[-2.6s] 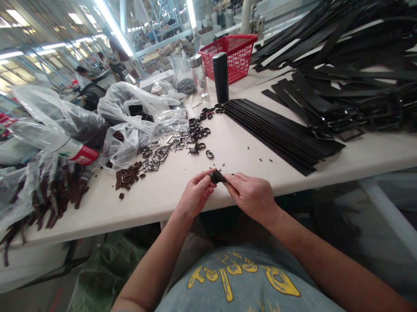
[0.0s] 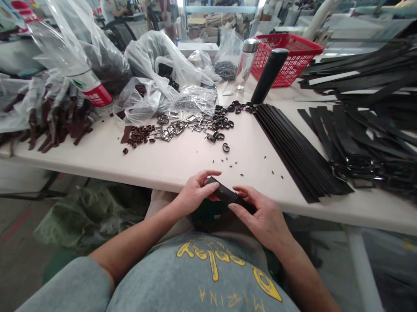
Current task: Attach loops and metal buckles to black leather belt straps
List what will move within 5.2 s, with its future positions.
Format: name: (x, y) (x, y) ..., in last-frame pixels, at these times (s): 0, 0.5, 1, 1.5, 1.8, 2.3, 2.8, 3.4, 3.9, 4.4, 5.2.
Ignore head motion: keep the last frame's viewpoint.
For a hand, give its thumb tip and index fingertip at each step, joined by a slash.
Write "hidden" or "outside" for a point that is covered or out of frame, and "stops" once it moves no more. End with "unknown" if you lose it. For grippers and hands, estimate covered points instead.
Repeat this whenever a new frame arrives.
black leather belt strap: (228, 195) (238, 192) (270, 192) (265, 192) (264, 190) (254, 191) (226, 194) (218, 200) (210, 198) (217, 196) (217, 199)
rectangular metal buckle: (211, 138) (211, 138) (211, 138) (210, 136) (210, 135) (194, 171) (190, 180) (185, 165) (192, 176) (206, 191) (215, 201)
left hand: (222, 185)/(221, 175) (236, 181)/(232, 179) (210, 140)/(212, 141) (209, 137)/(211, 138) (209, 140)/(206, 141) (192, 193)/(191, 173) (183, 184)/(186, 184) (184, 161)/(184, 162) (189, 170)/(188, 175) (206, 190)/(201, 194) (216, 200)/(212, 200)
right hand: (231, 202)/(232, 192) (236, 194)/(237, 185) (265, 194)/(267, 189) (261, 195)/(262, 188) (260, 194)/(261, 186) (248, 194)/(250, 188) (223, 198)/(225, 192) (216, 204)/(217, 197) (209, 202)/(211, 195) (215, 198)/(218, 195) (217, 209)/(215, 215)

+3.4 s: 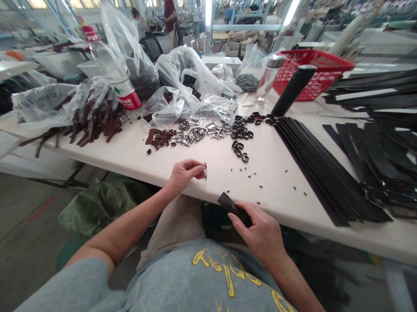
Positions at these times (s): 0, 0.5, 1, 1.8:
rectangular metal buckle: (205, 171) (214, 183) (230, 200) (240, 212)
left hand: (206, 167)/(204, 168) (211, 176)/(209, 181) (227, 198)/(221, 201) (236, 209)/(232, 209)
right hand: (233, 213)/(235, 206) (227, 210)/(229, 203) (234, 207)/(237, 204) (236, 219)/(233, 224)

